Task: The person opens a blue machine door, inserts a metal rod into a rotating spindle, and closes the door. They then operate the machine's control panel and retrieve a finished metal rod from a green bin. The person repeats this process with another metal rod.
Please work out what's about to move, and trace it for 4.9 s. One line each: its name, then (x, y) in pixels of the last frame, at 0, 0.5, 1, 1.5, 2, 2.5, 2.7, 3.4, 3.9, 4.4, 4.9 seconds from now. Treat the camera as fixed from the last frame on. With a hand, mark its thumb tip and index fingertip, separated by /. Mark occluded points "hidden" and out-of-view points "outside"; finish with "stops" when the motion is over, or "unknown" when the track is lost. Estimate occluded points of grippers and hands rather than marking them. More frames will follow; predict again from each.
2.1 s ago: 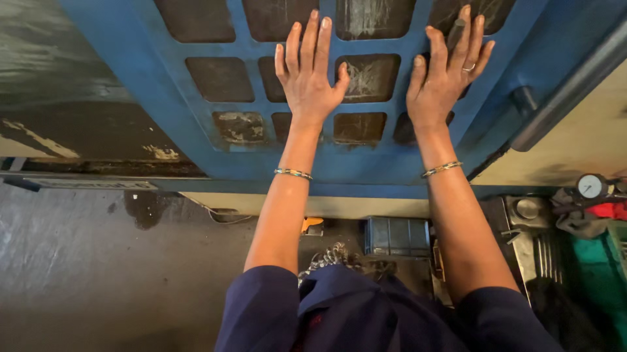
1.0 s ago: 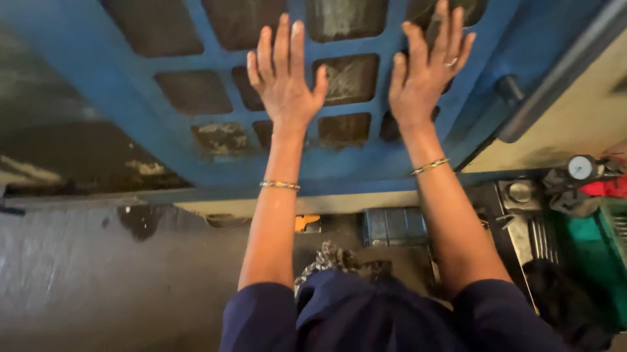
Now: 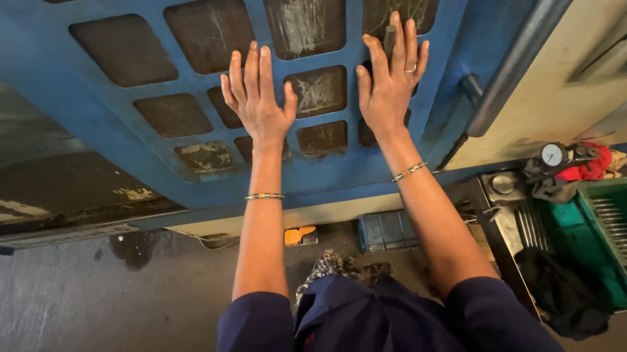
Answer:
blue sliding machine door: (284, 78) (284, 78) (284, 78) (284, 78) (284, 78) (284, 78) (284, 78) (284, 78) (284, 78) (268, 82) (262, 78)
dark unmachined metal rod: (389, 41) (388, 39) (388, 33) (394, 33) (398, 34) (405, 31) (406, 31) (508, 26) (597, 73) (553, 88) (521, 99)
left hand: (286, 78)/(263, 49) (284, 77)/(261, 47) (289, 73)/(260, 44) (294, 69)/(267, 41) (296, 69)/(269, 42) (302, 71)/(275, 44) (300, 72)/(276, 44) (372, 69)/(354, 36) (537, 53)/outside (577, 40)/outside (546, 53)/outside
right hand: (359, 63)/(368, 37) (361, 60)/(366, 36) (363, 59)/(369, 30) (369, 53)/(374, 26) (372, 50)/(377, 27) (378, 47)/(382, 24) (393, 45)/(388, 24) (490, 46)/(545, 9) (600, 69)/outside (541, 84)/(571, 80) (505, 103)/(533, 93)

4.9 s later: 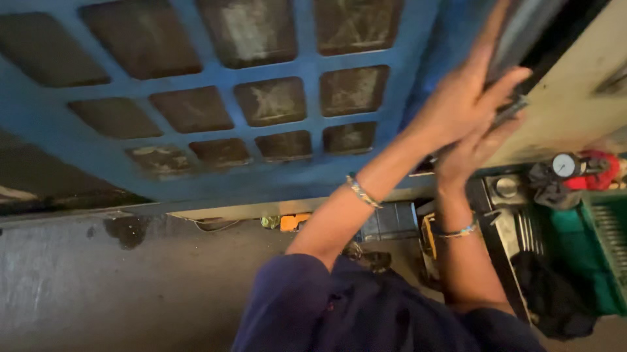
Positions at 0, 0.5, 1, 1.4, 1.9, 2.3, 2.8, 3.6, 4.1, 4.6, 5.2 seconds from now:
blue sliding machine door: (230, 78) (187, 77) (122, 93) (92, 67) (90, 30) (199, 78) stops
dark unmachined metal rod: (505, 114) (374, 116) (282, 116) (247, 110) (235, 99) (301, 95) (404, 42) (427, 53) (376, 26) (353, 29) (338, 31)
shiny machined metal rod: hidden hidden hidden hidden (326, 17) (326, 17) (326, 17) (402, 44) (326, 78) (313, 85) (307, 79)
left hand: (526, 76)/(496, 7) (368, 75)/(329, 23) (260, 80)/(223, 49) (230, 81)/(187, 54) (208, 77)/(155, 59) (293, 102)/(270, 81) (358, 20)/outside (402, 39)/(407, 35) (337, 69)/(335, 58) (321, 86)/(323, 76) (319, 95)/(322, 80)
right hand: (485, 118)/(519, 107) (360, 117)/(372, 104) (272, 119)/(281, 103) (241, 118)/(247, 99) (233, 109)/(224, 94) (300, 103)/(290, 89) (400, 37)/(396, 34) (438, 44)/(434, 41) (377, 27)/(378, 19) (357, 29)/(360, 24) (336, 33)/(336, 34)

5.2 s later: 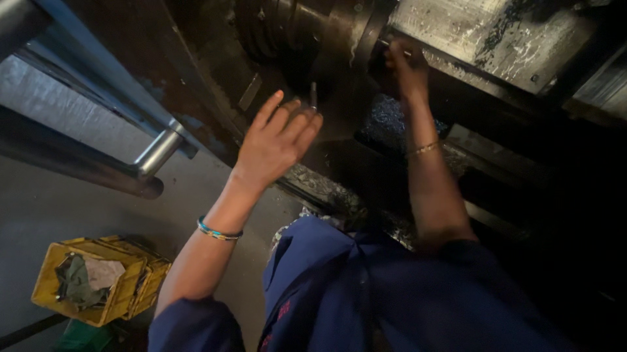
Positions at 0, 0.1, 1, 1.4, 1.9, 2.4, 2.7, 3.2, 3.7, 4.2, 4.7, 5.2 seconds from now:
blue sliding machine door: (88, 88) (88, 88) (88, 88) (88, 88) (88, 88) (88, 88) (88, 88) (88, 88) (88, 88) (88, 88) (88, 88) (37, 109)
dark unmachined metal rod: (397, 48) (398, 53) (399, 59) (396, 60) (397, 61) (398, 59) (397, 59) (397, 55) (394, 53) (373, 46) stops
shiny machined metal rod: (313, 100) (318, 101) (336, 110) (338, 113) (335, 110) (334, 110) (332, 110) (330, 106) (327, 108) (319, 102) (266, 159) (171, 114)
left hand: (306, 133)/(317, 118) (309, 132)/(320, 119) (323, 138)/(333, 134) (327, 136)/(334, 134) (323, 135)/(332, 131) (325, 134)/(332, 131) (324, 133)/(327, 132) (315, 134)/(326, 129) (310, 141)/(321, 131) (296, 135)/(307, 121) (220, 184)/(221, 174) (50, 150)/outside
right hand: (392, 50)/(394, 49) (403, 61)/(413, 49) (415, 61)/(410, 69) (413, 63)/(408, 71) (414, 64)/(410, 70) (414, 63)/(410, 72) (413, 62)/(411, 71) (414, 61)/(411, 66) (404, 59)/(406, 57) (378, 74)/(381, 63) (244, 156)/(231, 142) (147, 157)/(149, 129)

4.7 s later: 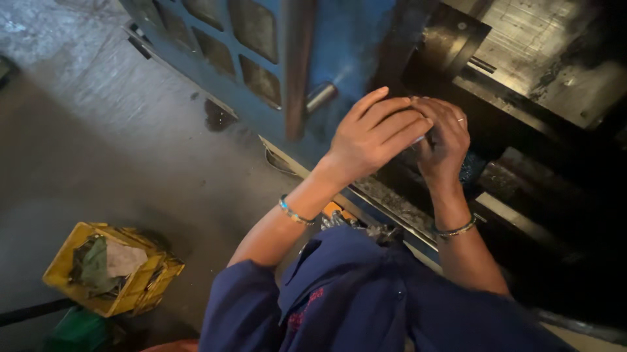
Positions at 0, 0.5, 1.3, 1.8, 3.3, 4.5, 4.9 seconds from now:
blue sliding machine door: (279, 59) (240, 51) (300, 58) (465, 115) outside stops
shiny machined metal rod: (419, 132) (316, 85) (401, 120) (594, 242) outside hidden hidden
left hand: (412, 132)/(424, 120) (297, 70)/(283, 30) (395, 109)/(394, 86) (584, 245)/(596, 196) outside outside outside
right hand: (413, 121)/(416, 103) (311, 110)/(313, 89) (389, 139)/(397, 116) (568, 252)/(578, 221) outside outside unknown

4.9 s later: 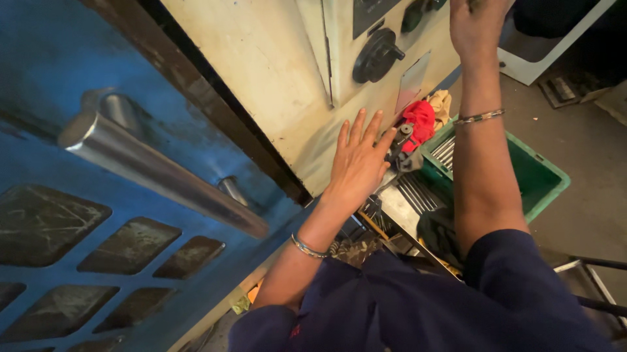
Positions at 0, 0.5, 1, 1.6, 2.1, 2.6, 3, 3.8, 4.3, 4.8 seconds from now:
shiny machined metal rod: hidden (455, 13) (452, 9) (391, 161) (379, 213) (415, 191) (407, 178) (402, 174) stops
left hand: (386, 166)/(393, 127) (383, 168)/(390, 131) (386, 169)/(395, 133) (378, 187)/(377, 171) (363, 217)/(365, 206) (372, 217)/(376, 201) (369, 218)/(372, 205) (381, 208)/(386, 194) (385, 204)/(389, 189) (395, 193)/(395, 169)

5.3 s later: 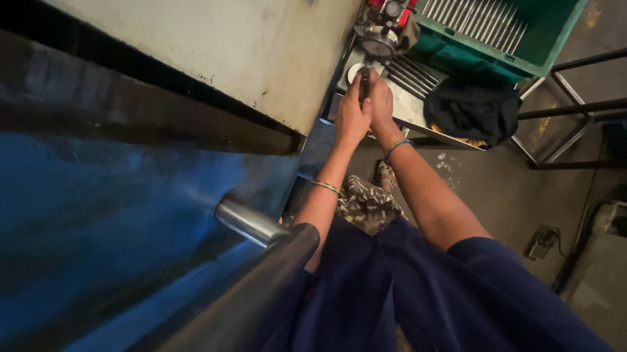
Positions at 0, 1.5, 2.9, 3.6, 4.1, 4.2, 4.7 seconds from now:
shiny machined metal rod: (364, 81) (365, 83) (447, 87) (436, 90) (410, 133) (409, 140) (403, 143)
flat metal snap gauge: hidden hidden (371, 111) (385, 106) (393, 123) (393, 124) (400, 131)
left hand: (368, 100)/(357, 72) (369, 102)/(357, 72) (374, 119)/(365, 105) (377, 104)/(380, 103) (377, 111)/(389, 119) (379, 114)/(392, 122) (391, 114)/(399, 127)
right hand: (366, 80)/(366, 77) (365, 84)/(367, 78) (430, 103)/(437, 92) (437, 116)/(433, 103) (428, 145)/(424, 140) (428, 151)/(423, 145) (423, 152)/(419, 149)

